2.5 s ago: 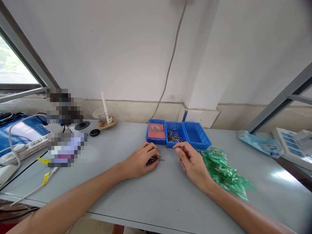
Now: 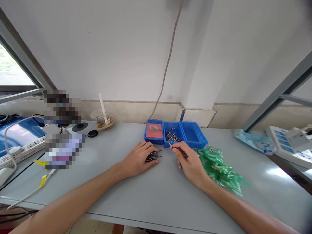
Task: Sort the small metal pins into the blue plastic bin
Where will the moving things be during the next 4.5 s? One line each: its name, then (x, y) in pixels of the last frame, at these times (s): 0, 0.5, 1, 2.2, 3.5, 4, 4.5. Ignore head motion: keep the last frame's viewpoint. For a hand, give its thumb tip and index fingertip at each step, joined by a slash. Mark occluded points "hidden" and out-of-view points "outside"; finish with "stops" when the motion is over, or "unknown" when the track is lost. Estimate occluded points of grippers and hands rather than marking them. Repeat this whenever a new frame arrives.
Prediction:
right hand: (174, 148)/(171, 150) (174, 148)/(172, 150) (175, 147)/(173, 152) (174, 148)/(173, 150) (176, 144)/(176, 153) (175, 145)/(177, 149) (178, 141)/(177, 148)

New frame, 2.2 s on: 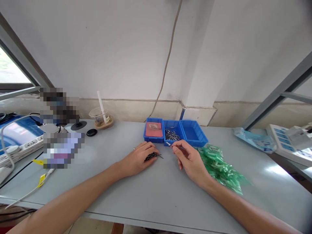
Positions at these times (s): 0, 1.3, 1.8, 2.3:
right hand: (174, 147)/(173, 149) (176, 142)/(176, 152) (175, 143)/(177, 148) (178, 139)/(177, 147)

